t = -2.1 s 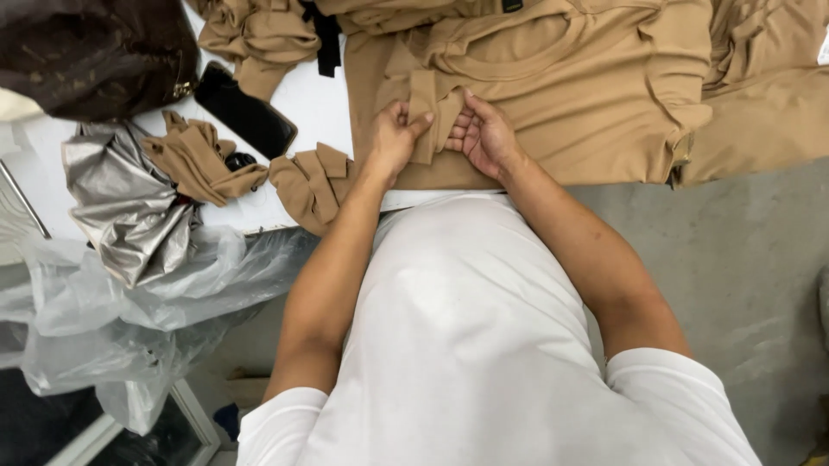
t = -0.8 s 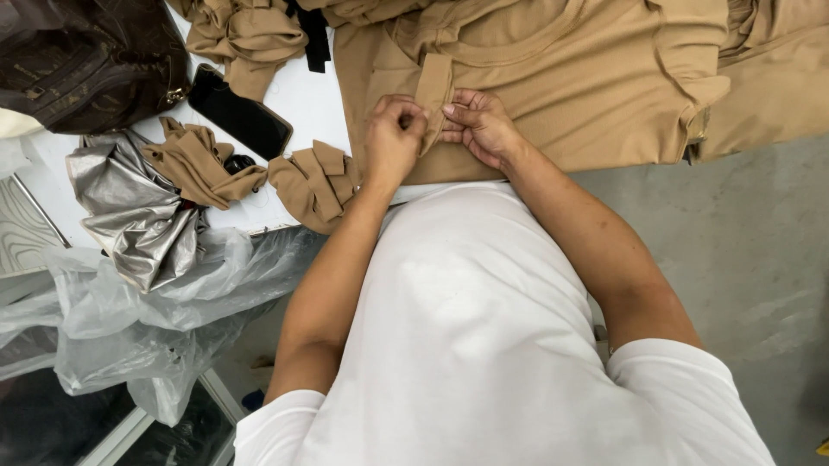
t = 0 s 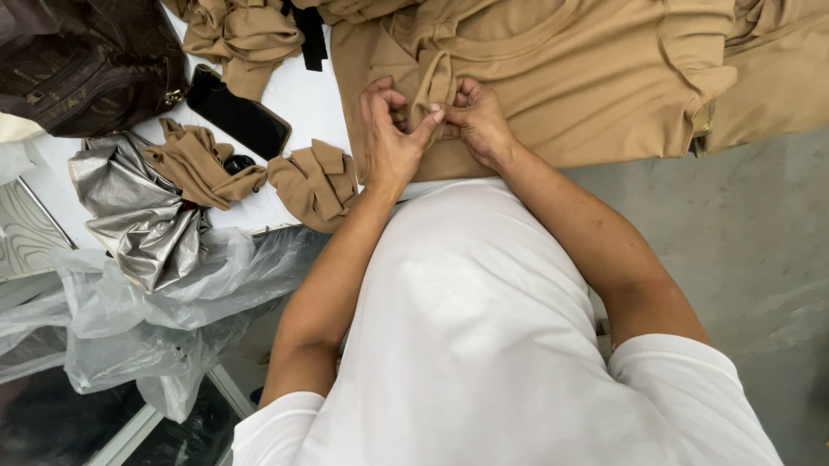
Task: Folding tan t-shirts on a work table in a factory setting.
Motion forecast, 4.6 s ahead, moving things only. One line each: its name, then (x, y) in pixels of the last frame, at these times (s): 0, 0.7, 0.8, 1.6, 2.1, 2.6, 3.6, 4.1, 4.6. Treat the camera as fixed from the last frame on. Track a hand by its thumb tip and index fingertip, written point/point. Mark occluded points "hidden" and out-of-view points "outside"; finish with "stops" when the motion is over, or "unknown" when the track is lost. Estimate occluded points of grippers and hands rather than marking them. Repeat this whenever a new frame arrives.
tan ribbed fabric strips: (431, 93) (427, 93) (427, 94) (430, 95) (429, 99) (423, 103) (466, 100) stops
tan t-shirt: (544, 73) (544, 73) (544, 73) (544, 73) (544, 73) (544, 73) (544, 73) (540, 71) (524, 76)
left hand: (438, 114)/(407, 106) (426, 108)/(423, 117) (427, 109)/(422, 118) (430, 107)/(418, 114) (436, 129)/(416, 104) (401, 128)/(383, 107) (407, 142)/(402, 121) (383, 137)/(378, 130) (413, 127)/(409, 117)
right hand: (431, 105)/(443, 96) (446, 102)/(441, 96) (446, 102)/(440, 96) (441, 89)/(440, 93) (449, 89)/(443, 95) (449, 88)/(450, 92) (518, 71)/(502, 56) (526, 88)/(517, 69) (523, 85)/(514, 68)

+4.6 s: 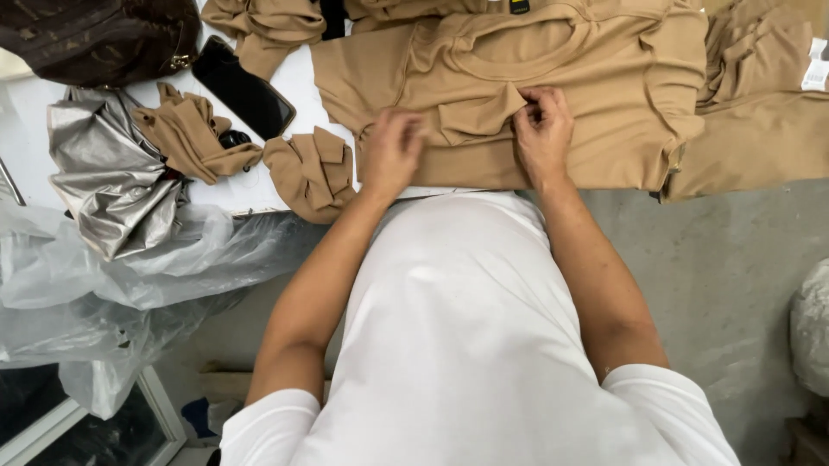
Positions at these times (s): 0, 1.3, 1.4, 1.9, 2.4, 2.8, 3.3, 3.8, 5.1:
tan ribbed fabric strips: (477, 115) (463, 157) (465, 162) (467, 160) (466, 160) (466, 163) (440, 155) (445, 142) (430, 138)
left hand: (422, 128)/(418, 119) (385, 125)/(373, 112) (344, 101)/(326, 91) (424, 144)/(420, 116) (407, 139)/(400, 133) (328, 115)/(324, 118) (411, 174)/(404, 124) (403, 129)/(403, 117) (389, 120)/(391, 110)
right hand: (526, 107)/(520, 90) (501, 155)/(500, 142) (505, 156)/(504, 145) (507, 154)/(505, 144) (505, 154)/(505, 142) (505, 154)/(505, 145) (483, 145)/(481, 134) (498, 147)/(494, 135) (473, 160)/(476, 162)

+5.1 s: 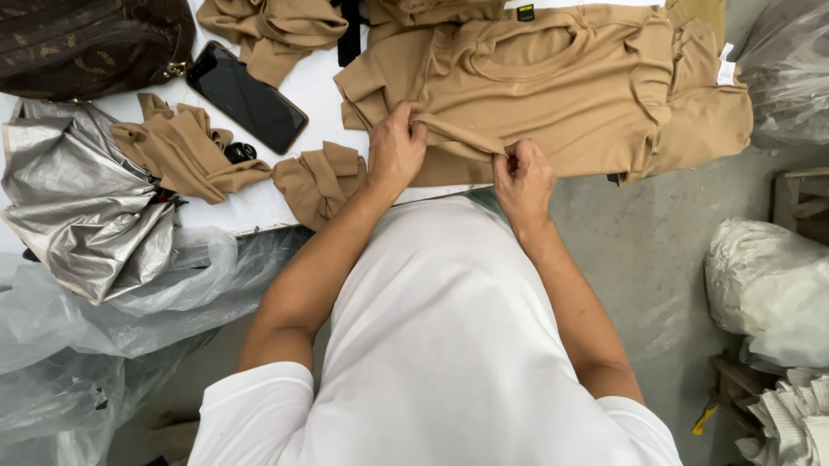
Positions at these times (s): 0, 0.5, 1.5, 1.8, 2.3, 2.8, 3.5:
tan ribbed fabric strips: (460, 138) (373, 147) (318, 189) (271, 179) (383, 134) (507, 83) (512, 112)
small pile of tan fabric strips: (319, 184) (319, 184) (319, 184) (348, 175) hidden hidden (346, 121)
left hand: (420, 124)/(419, 114) (327, 154)/(331, 112) (317, 184)/(299, 189) (277, 165)/(245, 165) (447, 181)/(223, 142) (564, 130)/(342, 73) (439, 122)/(424, 110)
right hand: (503, 157)/(506, 158) (422, 163)/(413, 151) (459, 178)/(452, 135) (494, 163)/(493, 128) (541, 215)/(548, 138) (631, 137)/(588, 17) (644, 144)/(657, 140)

